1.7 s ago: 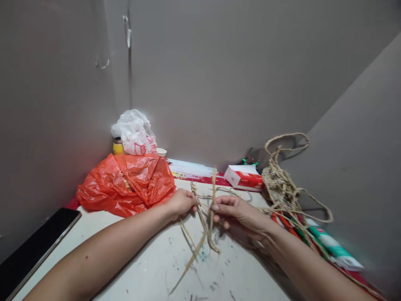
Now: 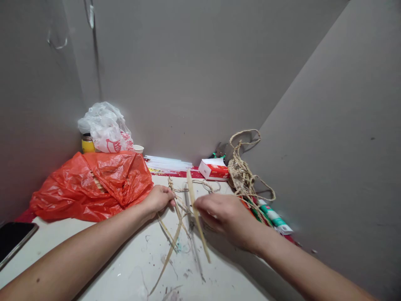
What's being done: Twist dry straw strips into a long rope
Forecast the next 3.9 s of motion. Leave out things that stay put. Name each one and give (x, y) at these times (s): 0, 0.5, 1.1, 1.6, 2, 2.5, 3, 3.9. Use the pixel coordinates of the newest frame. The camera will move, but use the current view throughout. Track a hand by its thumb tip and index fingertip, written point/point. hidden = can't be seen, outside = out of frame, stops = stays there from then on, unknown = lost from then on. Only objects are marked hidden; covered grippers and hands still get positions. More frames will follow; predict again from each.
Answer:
wide dry straw strip: (197, 217) (195, 223) (198, 242) (178, 248) (177, 250) (157, 248) (152, 251) hidden
right hand: (204, 213)/(199, 213) (182, 193)/(186, 195) (179, 206)/(182, 204) (174, 207)/(179, 212) (174, 208)/(178, 208) (175, 206)/(179, 207) (173, 206)/(176, 211) unknown

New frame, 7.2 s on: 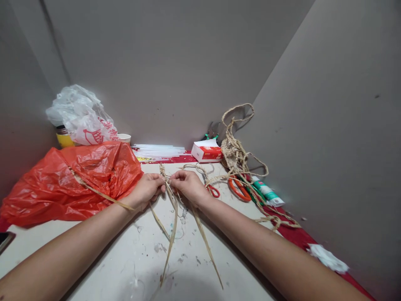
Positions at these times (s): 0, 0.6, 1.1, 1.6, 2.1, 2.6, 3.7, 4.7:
wide dry straw strip: (202, 232) (203, 230) (205, 231) (193, 236) (165, 242) (137, 227) (134, 237) (133, 230)
right hand: (170, 181)/(171, 181) (171, 180)/(174, 183) (173, 188)/(169, 181) (168, 188)/(169, 194) (164, 188)/(167, 198) (160, 177)/(164, 184) (167, 184)/(166, 187) (167, 184)/(169, 187)

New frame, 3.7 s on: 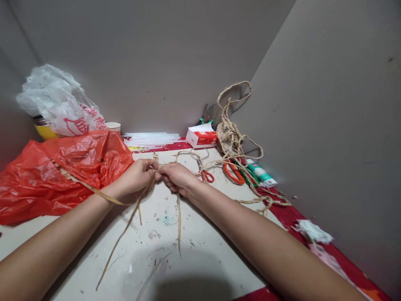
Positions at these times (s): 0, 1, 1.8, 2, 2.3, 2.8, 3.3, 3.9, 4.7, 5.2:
left hand: (158, 173)/(160, 174) (158, 168)/(157, 172) (160, 173)/(157, 180) (161, 173)/(155, 178) (161, 174)/(156, 180) (163, 173)/(155, 178) (164, 171)/(153, 177) (160, 178)/(161, 183) (156, 167)/(156, 174) (154, 174)/(155, 177)
right hand: (158, 172)/(157, 176) (159, 173)/(161, 175) (162, 177)/(162, 183) (164, 177)/(168, 183) (165, 177)/(166, 184) (156, 208)/(165, 215) (157, 170)/(163, 180) (161, 176)/(162, 182) (159, 175)/(159, 179) (162, 176)/(162, 179)

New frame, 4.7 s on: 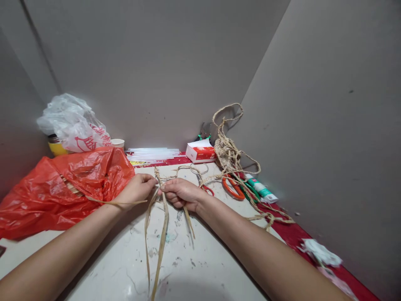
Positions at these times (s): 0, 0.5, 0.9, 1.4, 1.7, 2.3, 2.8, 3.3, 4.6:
left hand: (158, 182)/(157, 189) (156, 189)/(157, 192) (163, 188)/(161, 195) (165, 189)/(158, 195) (165, 190)/(158, 196) (164, 186)/(160, 191) (165, 190)/(159, 194) (162, 196)/(163, 203) (161, 190)/(159, 197)
right hand: (161, 190)/(160, 193) (163, 190)/(164, 194) (162, 190)/(164, 195) (164, 193)/(168, 199) (166, 192)/(168, 197) (161, 220)/(172, 225) (159, 187)/(165, 196) (162, 194)/(164, 198) (163, 195)/(164, 201)

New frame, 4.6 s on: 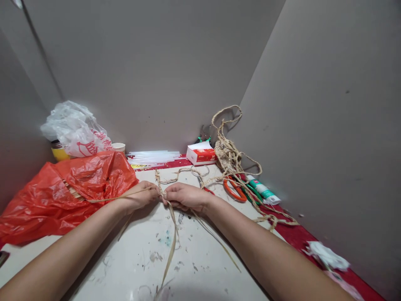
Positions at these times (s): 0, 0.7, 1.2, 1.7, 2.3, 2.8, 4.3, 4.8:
left hand: (162, 194)/(160, 201) (166, 195)/(160, 201) (166, 192)/(157, 196) (166, 194)/(159, 198) (161, 198)/(154, 208) (168, 222)/(164, 228) (169, 196)/(159, 202) (170, 192)/(162, 200)
right hand: (164, 198)/(165, 204) (168, 200)/(173, 207) (161, 217)/(175, 225) (161, 190)/(167, 202) (163, 198)/(166, 204) (162, 199)/(163, 202) (171, 204)/(172, 212) (169, 196)/(176, 208)

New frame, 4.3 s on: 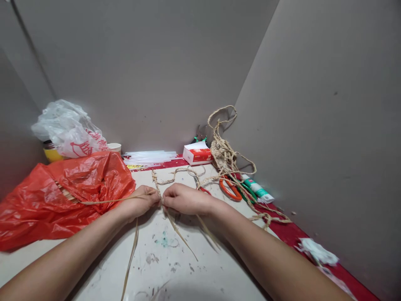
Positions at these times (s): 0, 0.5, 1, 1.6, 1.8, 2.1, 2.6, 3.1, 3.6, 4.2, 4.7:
left hand: (165, 197)/(155, 203) (166, 193)/(158, 201) (166, 192)/(159, 198) (166, 193)/(158, 199) (166, 193)/(160, 200) (162, 199)/(157, 204) (164, 224)/(162, 226) (159, 189)/(160, 197) (165, 196)/(163, 208) (164, 197)/(161, 207) (166, 200)/(160, 205)
right hand: (167, 205)/(169, 212) (165, 197)/(172, 208) (161, 186)/(163, 196) (157, 191)/(163, 201) (158, 191)/(163, 203) (161, 198)/(166, 203) (157, 201)/(164, 203) (162, 196)/(162, 201) (162, 201)/(163, 209) (167, 200)/(168, 207) (167, 232)/(176, 243)

